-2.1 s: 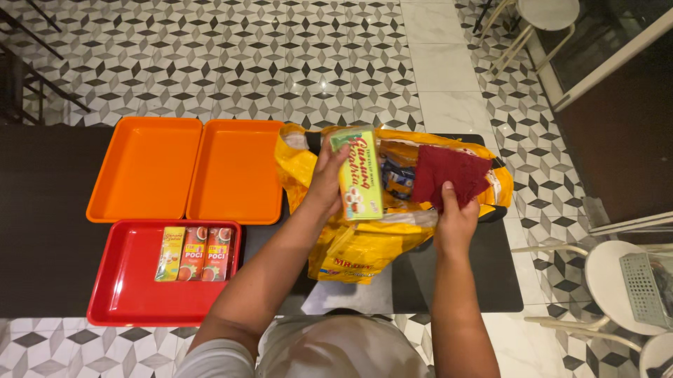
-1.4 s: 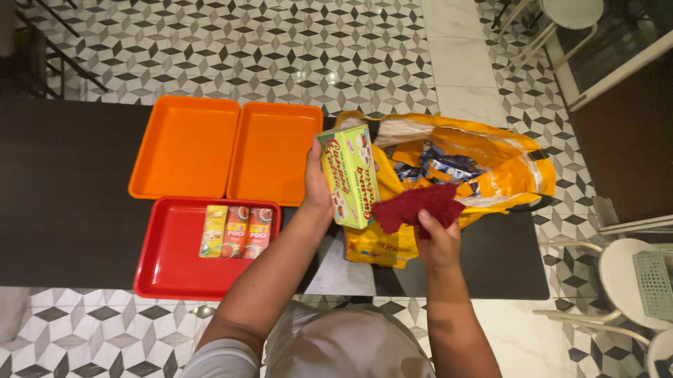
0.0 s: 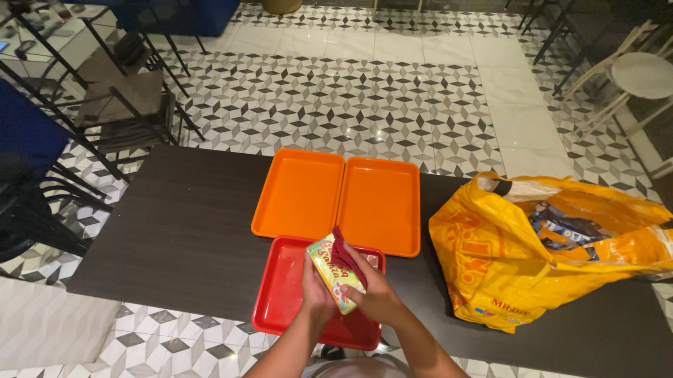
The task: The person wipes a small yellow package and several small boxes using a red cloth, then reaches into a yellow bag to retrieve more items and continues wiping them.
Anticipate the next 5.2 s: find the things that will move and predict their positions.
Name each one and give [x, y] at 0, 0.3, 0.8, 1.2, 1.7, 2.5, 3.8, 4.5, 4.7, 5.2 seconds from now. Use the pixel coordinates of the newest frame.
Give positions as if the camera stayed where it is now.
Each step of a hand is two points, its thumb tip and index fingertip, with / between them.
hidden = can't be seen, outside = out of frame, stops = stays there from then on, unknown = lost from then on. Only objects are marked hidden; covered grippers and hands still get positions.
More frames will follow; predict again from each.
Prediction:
yellow-green tea box: [335, 274] [319, 269] [332, 276] [279, 256] [275, 274] [274, 268] [303, 289] [282, 289] [263, 267] [276, 293]
dark red cloth: [346, 253] [331, 261] [340, 247] [297, 264] [273, 250] [281, 263] [308, 254] [282, 255] [268, 269] [272, 254]
left hand: [305, 255]/[334, 243] [291, 245]/[322, 238] [311, 250]/[338, 246] [253, 231]/[281, 223] [255, 245]/[281, 245] [254, 244]/[281, 237] [291, 263]/[295, 254] [268, 263]/[280, 251] [251, 247]/[261, 239] [261, 268]/[271, 256]
right hand: [341, 292]/[343, 247] [327, 290]/[335, 251] [328, 276]/[342, 237] [290, 289]/[296, 254] [263, 270]/[279, 229] [274, 285]/[283, 241] [303, 282]/[310, 237] [276, 280]/[285, 238] [263, 295]/[272, 252] [267, 275]/[275, 238]

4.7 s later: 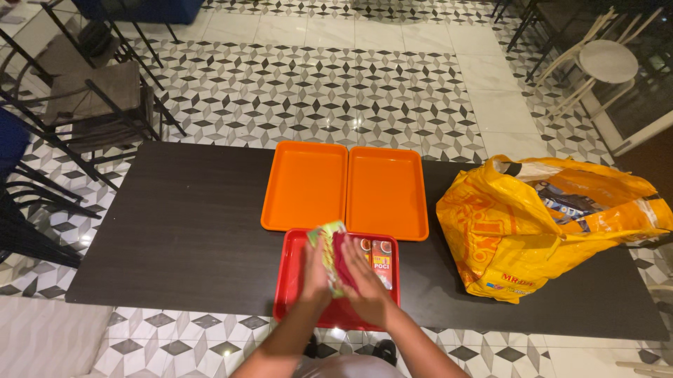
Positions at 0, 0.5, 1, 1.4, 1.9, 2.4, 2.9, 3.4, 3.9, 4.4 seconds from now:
yellow-green tea box: [329, 258] [345, 284] [307, 265] [282, 259] [298, 283] [293, 269] [295, 254] [302, 262] [310, 283] [301, 290]
dark red cloth: [344, 259] [346, 245] [320, 261] [291, 270] [296, 252] [300, 265] [308, 271] [307, 274] [316, 262] [307, 267]
left hand: [319, 239]/[323, 232] [331, 259]/[334, 248] [294, 246]/[300, 237] [267, 241]/[278, 235] [286, 258]/[295, 247] [284, 249]/[293, 240] [282, 237]/[294, 231] [288, 243]/[302, 235] [300, 258]/[312, 248] [292, 265]/[302, 253]
right hand: [341, 284]/[347, 242] [343, 265]/[349, 229] [315, 283]/[319, 244] [293, 295]/[291, 253] [293, 272]/[299, 236] [294, 287]/[303, 248] [303, 295]/[308, 258] [304, 297]/[312, 256] [312, 284]/[321, 245] [298, 291]/[308, 250]

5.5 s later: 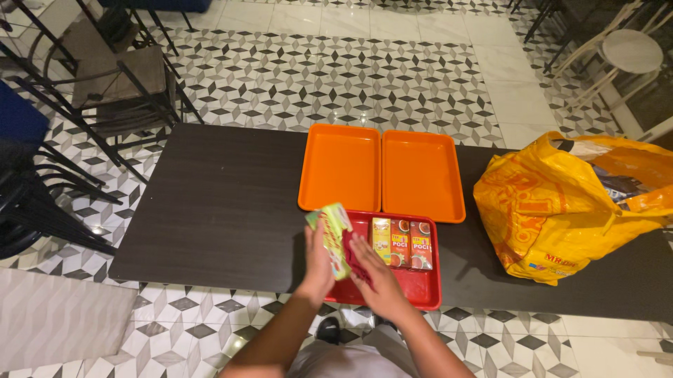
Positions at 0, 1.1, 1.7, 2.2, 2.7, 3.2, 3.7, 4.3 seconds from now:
yellow-green tea box: [332, 240] [338, 230] [345, 227] [358, 228] [364, 250] [365, 243] [355, 220] [348, 221]
dark red cloth: [355, 257] [352, 265] [356, 258] [364, 245] [371, 234] [374, 235] [365, 244] [358, 245]
left hand: [317, 224]/[323, 216] [319, 214]/[329, 211] [330, 213]/[340, 213] [343, 212]/[352, 210] [353, 227]/[353, 223] [355, 222]/[359, 219] [342, 204]/[349, 203] [334, 204]/[340, 205]
right hand: [352, 276]/[349, 240] [351, 286]/[352, 247] [355, 279]/[358, 240] [362, 267]/[366, 228] [367, 253]/[373, 215] [370, 260]/[376, 219] [360, 267]/[366, 229] [354, 266]/[358, 229]

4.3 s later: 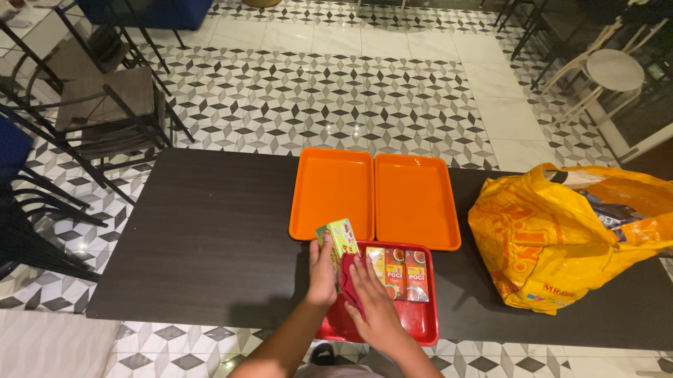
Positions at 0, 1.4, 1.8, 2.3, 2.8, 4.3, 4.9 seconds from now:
yellow-green tea box: [341, 253] [355, 261] [340, 246] [344, 248] [354, 276] [322, 254] [328, 248]
dark red cloth: [351, 281] [362, 265] [351, 281] [351, 286] [354, 270] [326, 296] [333, 284]
left hand: [326, 236]/[333, 235] [345, 244]/[348, 245] [326, 231]/[332, 232] [329, 234]/[335, 233] [341, 256]/[348, 249] [306, 239]/[317, 237] [310, 236]/[322, 233]
right hand: [347, 304]/[351, 265] [355, 288]/[366, 247] [345, 306]/[350, 264] [342, 318]/[352, 267] [359, 298]/[355, 255] [325, 320]/[330, 277] [334, 307]/[338, 267]

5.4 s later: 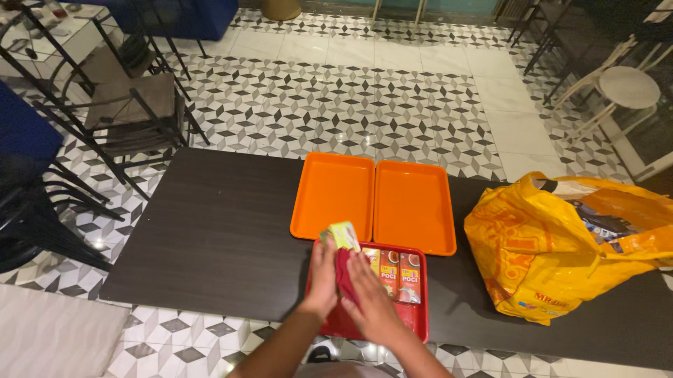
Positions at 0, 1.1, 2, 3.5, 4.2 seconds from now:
yellow-green tea box: [343, 254] [370, 290] [350, 260] [373, 279] [368, 267]
dark red cloth: [346, 275] [372, 281] [362, 293] [376, 275] [393, 282]
left hand: [329, 242]/[337, 239] [358, 269]/[365, 263] [336, 247]/[343, 243] [363, 260]/[369, 252] [354, 247]/[367, 244]
right hand: [345, 299]/[352, 259] [372, 303]/[378, 263] [362, 320]/[364, 277] [373, 295]/[384, 255] [389, 298]/[394, 267]

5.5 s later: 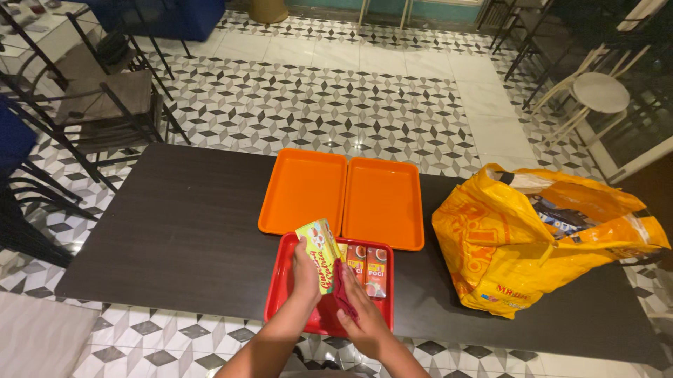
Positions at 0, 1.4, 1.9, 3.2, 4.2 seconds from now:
yellow-green tea box: [321, 256] [342, 301] [321, 278] [330, 278] [324, 268]
dark red cloth: [343, 289] [350, 280] [333, 295] [335, 288] [326, 293]
left hand: [303, 240]/[325, 233] [329, 277]/[331, 263] [304, 260]/[316, 257] [315, 259]/[328, 255] [305, 253]/[326, 247]
right hand: [338, 312]/[344, 272] [344, 306]/[357, 263] [331, 321]/[337, 278] [330, 314]/[336, 270] [321, 320]/[325, 278]

